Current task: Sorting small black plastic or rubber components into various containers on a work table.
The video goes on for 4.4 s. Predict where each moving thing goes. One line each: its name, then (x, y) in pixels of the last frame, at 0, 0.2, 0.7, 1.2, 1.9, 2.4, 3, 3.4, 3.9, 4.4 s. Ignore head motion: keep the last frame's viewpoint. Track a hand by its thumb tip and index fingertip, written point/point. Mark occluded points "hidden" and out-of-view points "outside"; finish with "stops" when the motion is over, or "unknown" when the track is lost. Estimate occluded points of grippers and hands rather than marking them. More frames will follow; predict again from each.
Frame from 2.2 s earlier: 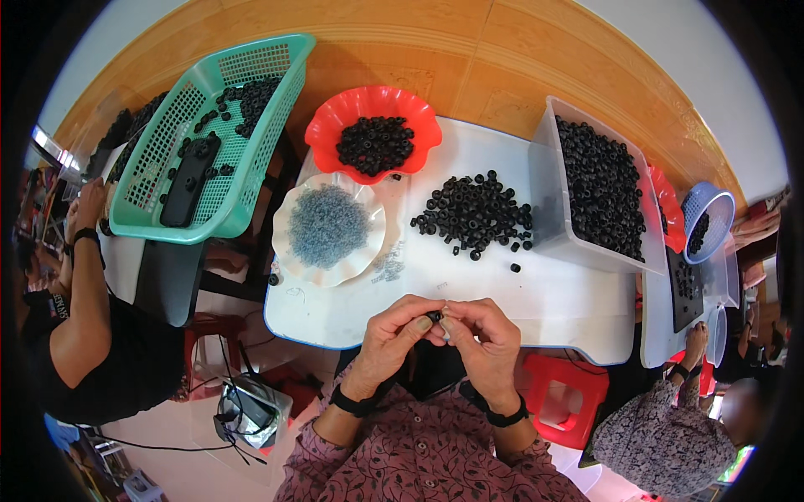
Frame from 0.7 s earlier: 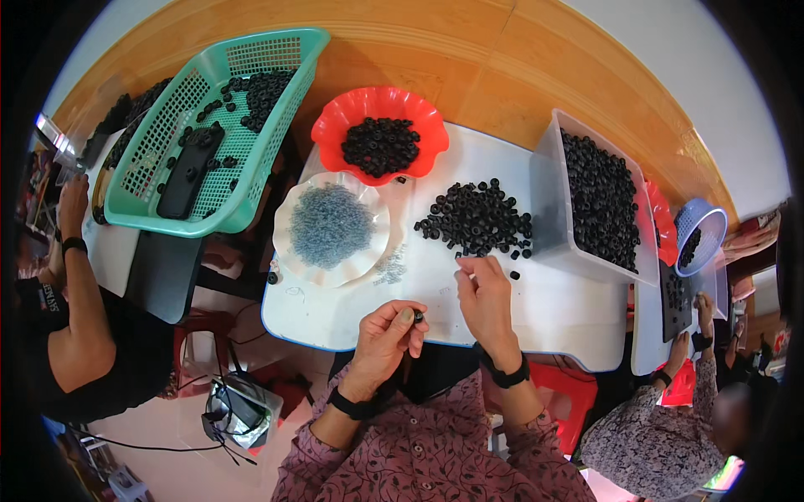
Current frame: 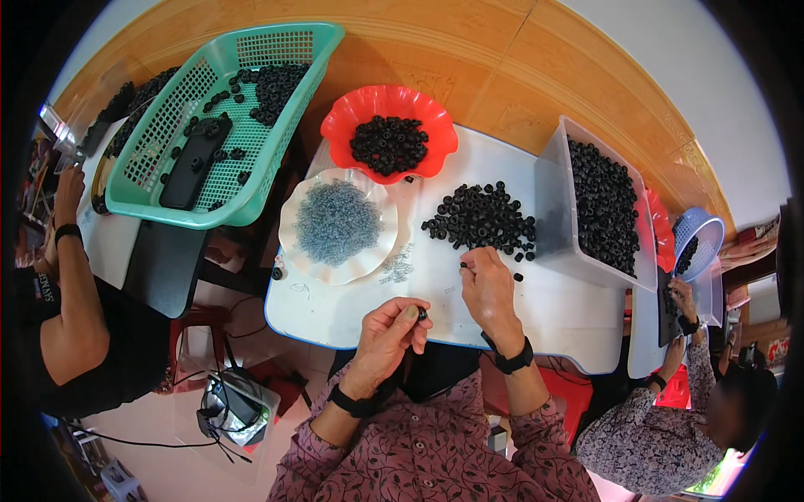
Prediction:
small black plastic cap: (464, 265) (464, 265) (454, 302) (445, 311) (439, 318) (438, 320) (441, 320) (439, 323) (433, 326) hidden
right hand: (470, 270)/(466, 261) (469, 270)/(467, 259) (459, 305)/(454, 297) (450, 315)/(446, 304) (442, 326)/(443, 314) (440, 326)/(440, 314) (442, 326)/(442, 315) (440, 328)/(442, 317) (435, 328)/(436, 318) (434, 334)/(432, 327)

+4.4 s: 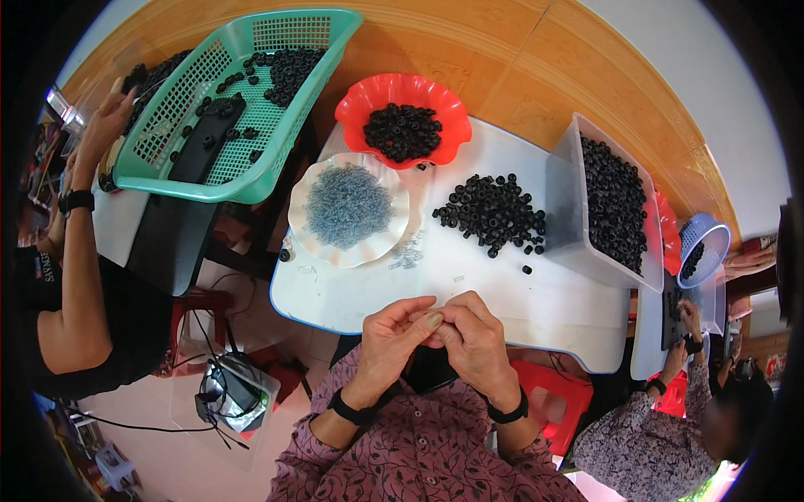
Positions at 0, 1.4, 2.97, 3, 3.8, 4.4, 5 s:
left hand: (432, 317)/(435, 299) (432, 335)/(443, 311) (439, 230)/(439, 232) (440, 236)/(440, 238) (440, 237)/(453, 201) (451, 262)/(472, 235) (446, 284)/(448, 246)
right hand: (441, 322)/(440, 314) (410, 333)/(438, 289) (474, 287)/(480, 273) (471, 287)/(477, 271) (493, 275)/(499, 272) (480, 275)/(485, 266) (515, 283)/(521, 280)

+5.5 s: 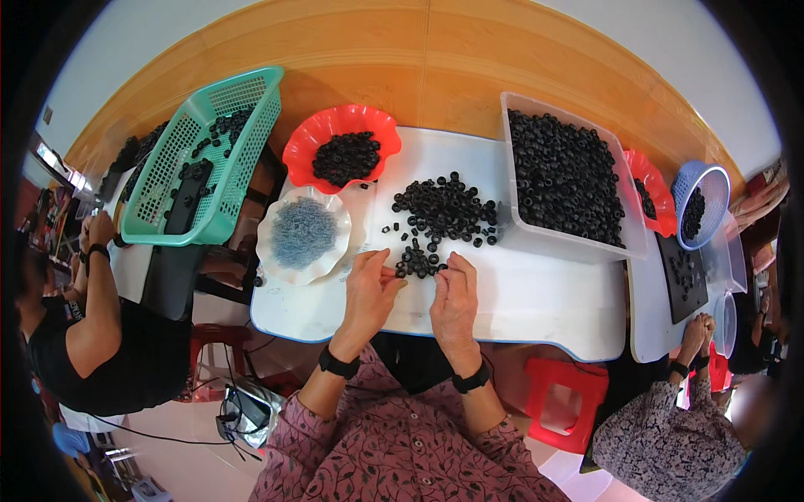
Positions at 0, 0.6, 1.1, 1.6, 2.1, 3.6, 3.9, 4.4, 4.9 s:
small black plastic cap: hidden hidden (403, 272) (400, 278) (393, 297) (374, 318) (369, 314) stops
left hand: (399, 282)/(388, 251) (392, 270)/(405, 235) (406, 281)/(401, 262) (407, 284)/(401, 269) (382, 298)/(395, 284) (367, 319)/(377, 307) (359, 317)/(369, 305) (362, 319)/(372, 310) (356, 317)/(367, 306)

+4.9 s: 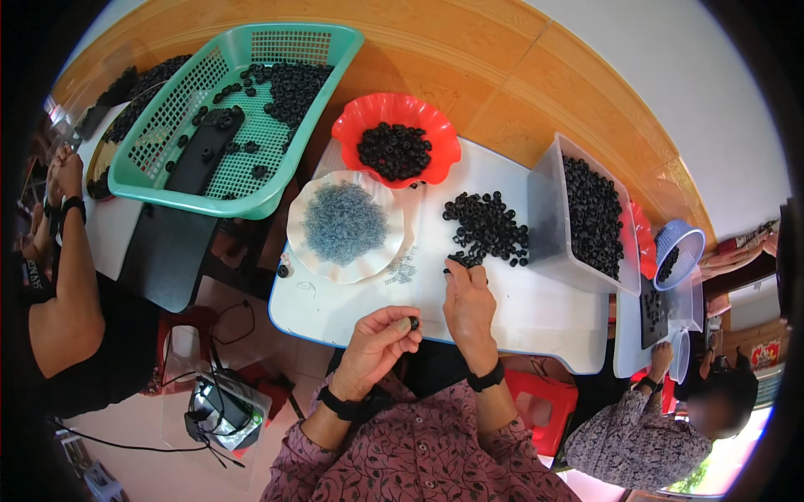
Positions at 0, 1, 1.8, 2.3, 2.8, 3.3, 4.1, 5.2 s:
small black plastic cap: (447, 271) (432, 310) (432, 309) (433, 312) (434, 313) (433, 324) stops
right hand: (454, 279)/(451, 268) (436, 316)/(440, 304) (436, 315)/(436, 303) (435, 319)/(434, 303) (435, 320)/(433, 307) (434, 331)/(434, 316) stops

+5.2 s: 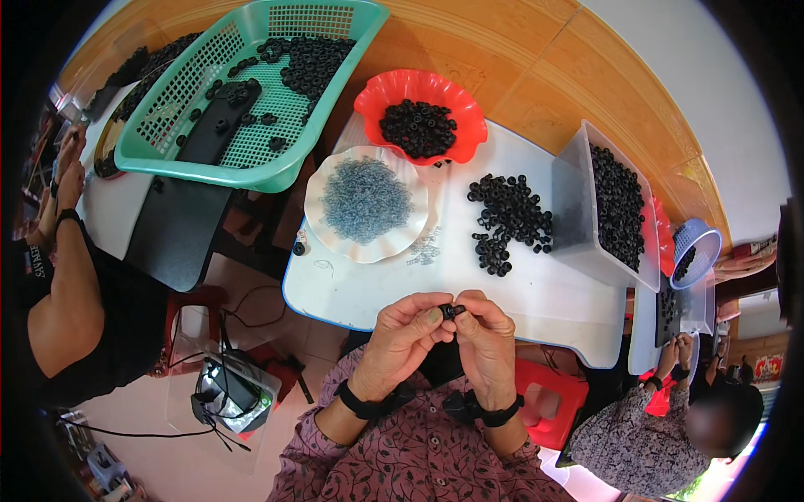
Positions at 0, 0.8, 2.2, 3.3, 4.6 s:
small black plastic cap: (447, 311) (445, 314) hidden (430, 315) (439, 314)
right hand: (460, 318)/(461, 301) (453, 319)/(455, 304) (442, 327)/(441, 314) (396, 340)/(438, 283) (412, 322)/(452, 274)

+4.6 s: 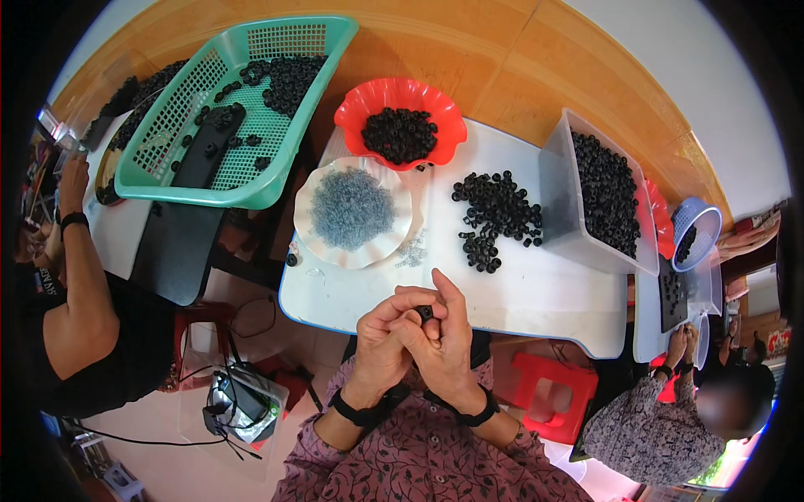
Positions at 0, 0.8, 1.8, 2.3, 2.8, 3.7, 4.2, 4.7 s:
small black plastic cap: (425, 312) (419, 294) hidden hidden hidden hidden hidden hidden
left hand: (416, 316)/(429, 298) (395, 292)/(389, 276) (383, 492)/(381, 478) unknown
right hand: (398, 322)/(435, 274) (433, 290)/(424, 288) (622, 380)/(610, 359) (674, 347)/(666, 325) (649, 319)/(643, 295) (592, 373)/(601, 352) (629, 356)/(640, 339) (644, 374)/(660, 363)

